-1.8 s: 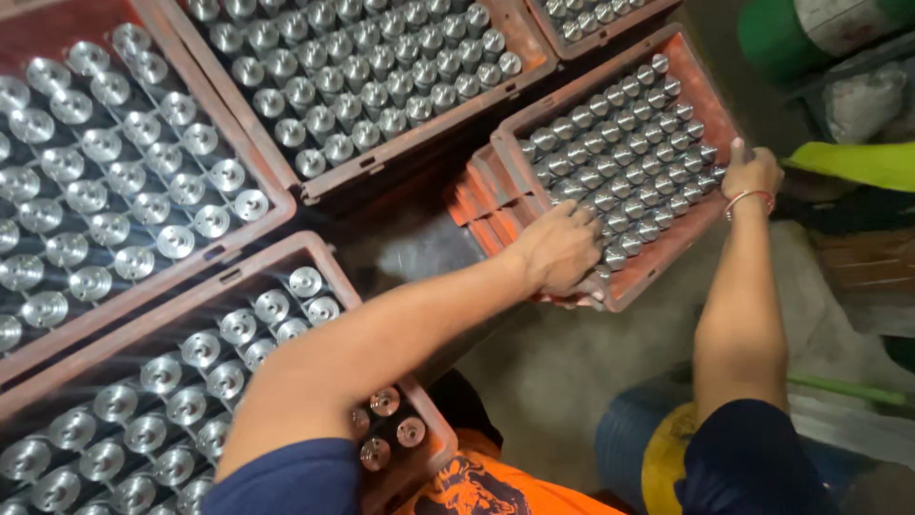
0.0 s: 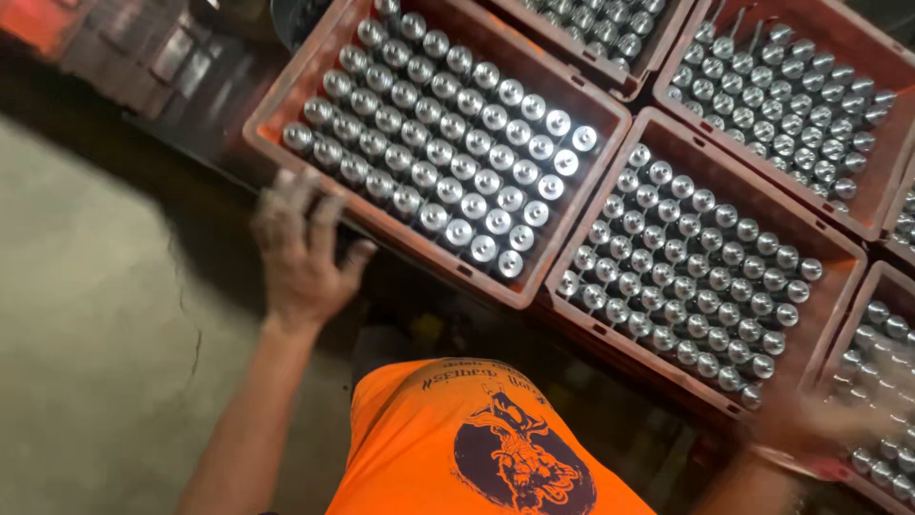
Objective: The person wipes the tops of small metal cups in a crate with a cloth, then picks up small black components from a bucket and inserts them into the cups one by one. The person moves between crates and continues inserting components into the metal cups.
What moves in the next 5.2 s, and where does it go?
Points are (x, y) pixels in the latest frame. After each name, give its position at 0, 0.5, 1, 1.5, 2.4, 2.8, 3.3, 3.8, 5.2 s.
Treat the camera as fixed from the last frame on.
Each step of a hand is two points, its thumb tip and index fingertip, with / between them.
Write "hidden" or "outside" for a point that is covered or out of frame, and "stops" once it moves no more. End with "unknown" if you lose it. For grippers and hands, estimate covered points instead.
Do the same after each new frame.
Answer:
handful of small black components: hidden hidden hidden hidden hidden hidden outside (242, 24) (285, 77)
left hand: (373, 242)/(340, 191) (332, 153)/(329, 128) (322, 154)/(318, 124) outside outside outside outside outside (296, 47)/(305, 54)

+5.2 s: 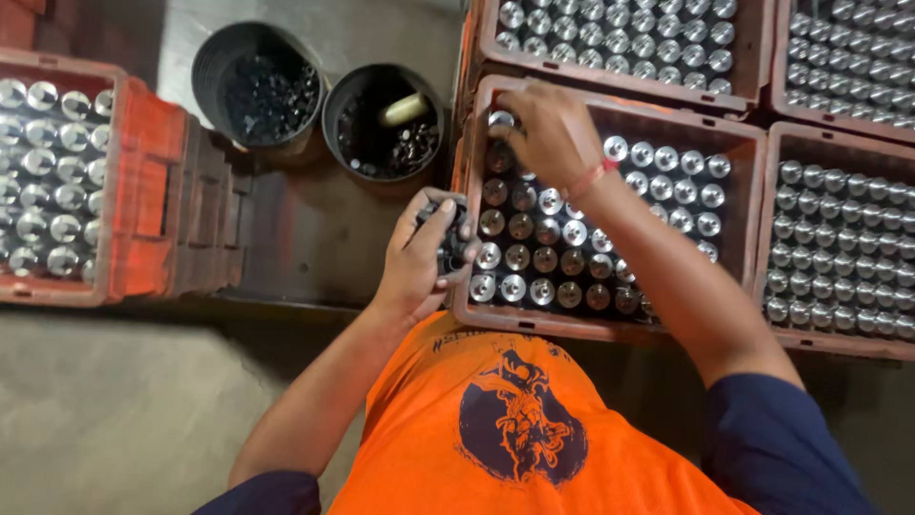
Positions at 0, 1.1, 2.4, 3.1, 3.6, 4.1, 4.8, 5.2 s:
handful of small black components: (449, 237) (443, 235) (448, 214) (387, 235) (427, 241) (467, 201) (419, 246) (430, 247)
left hand: (450, 207)/(457, 208) (447, 209)/(450, 208) (450, 183)/(468, 183) (398, 199)/(421, 194) (445, 213)/(440, 216) (480, 217)/(473, 205) (440, 218)/(444, 218) (450, 223)/(455, 233)
right hand: (500, 132)/(503, 121) (512, 151)/(498, 147) (518, 191)/(508, 176) (514, 188)/(508, 189) (503, 180)/(499, 173) (485, 193)/(485, 175) (508, 237)/(501, 220) (512, 224)/(503, 222)

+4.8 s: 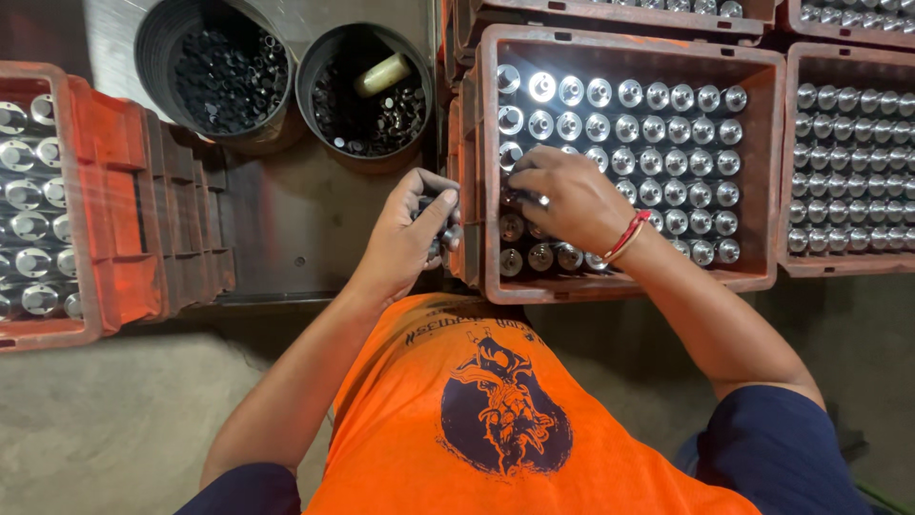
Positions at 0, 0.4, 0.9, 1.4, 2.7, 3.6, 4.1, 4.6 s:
handful of small black components: (433, 226) (445, 225) (473, 217) (418, 277) (493, 193) (415, 213) (440, 202) (460, 200)
left hand: (452, 194)/(455, 192) (464, 197)/(469, 207) (497, 193)/(502, 208) (408, 248)/(426, 233) (520, 193)/(520, 203) (409, 187)/(427, 185) (417, 150)/(447, 195) (446, 147)/(465, 198)
right hand: (524, 203)/(514, 186) (524, 188)/(514, 187) (511, 219)/(509, 196) (515, 223)/(506, 211) (523, 202)/(507, 181) (559, 90)/(554, 71) (539, 84)/(547, 75) (531, 87)/(529, 68)

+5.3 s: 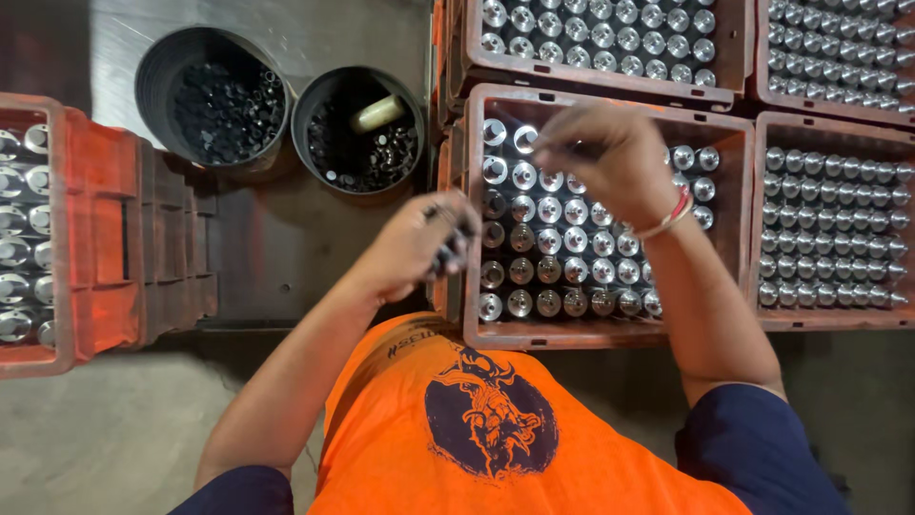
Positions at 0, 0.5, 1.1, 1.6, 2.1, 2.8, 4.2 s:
handful of small black components: (446, 240) (417, 233) (452, 235) (434, 238) (418, 266) (487, 245) (503, 264)
left hand: (460, 202)/(461, 237) (416, 204)/(437, 212) (452, 204)/(467, 238) (428, 196)/(449, 219) (422, 230)/(439, 249) (504, 211)/(519, 236) (517, 247)/(508, 230)
right hand: (527, 173)/(527, 163) (528, 179)/(531, 165) (486, 229)/(480, 186) (527, 198)/(532, 188) (527, 213)/(526, 208) (519, 234)/(522, 213) (531, 244)/(515, 227)

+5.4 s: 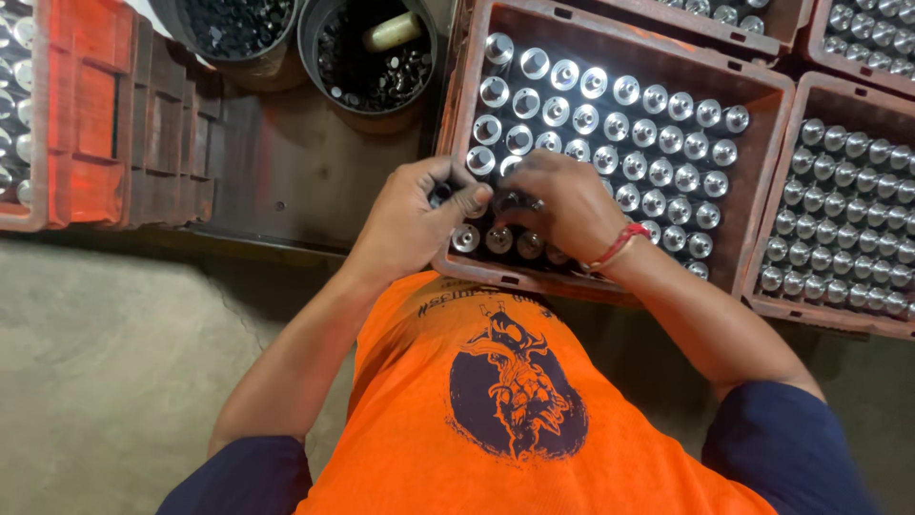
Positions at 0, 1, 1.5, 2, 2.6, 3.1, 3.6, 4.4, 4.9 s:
handful of small black components: (443, 195) (436, 194) (510, 177) (406, 198) (402, 162) (470, 149) (500, 200) (486, 175) (493, 132)
left hand: (487, 190)/(477, 201) (446, 179)/(451, 172) (521, 145)/(515, 156) (392, 159)/(405, 171) (397, 144)/(411, 144) (499, 131)/(504, 136) (525, 146)/(534, 158) (504, 161)/(511, 158) (521, 119)/(509, 121)
right hand: (503, 215)/(499, 189) (500, 246)/(498, 233) (531, 179)/(524, 154) (495, 210)/(494, 195) (484, 222)/(472, 208) (514, 154)/(517, 126) (586, 167)/(602, 145) (553, 79)/(549, 72) (540, 132)/(538, 88)

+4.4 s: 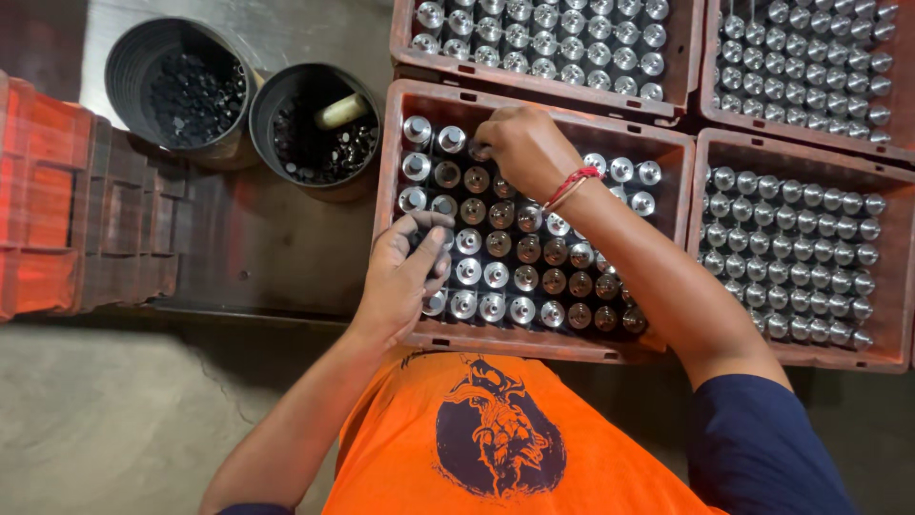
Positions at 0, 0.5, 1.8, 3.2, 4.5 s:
handful of small black components: (426, 246) (430, 206) (458, 221) (445, 247) (446, 240)
left hand: (442, 232)/(450, 228) (455, 192)/(446, 194) (490, 217)/(478, 155) (455, 206)/(458, 171) (475, 224)/(467, 239)
right hand: (488, 151)/(484, 144) (472, 204)/(465, 165) (480, 229)/(472, 207) (468, 239)/(462, 209) (472, 251)/(472, 223)

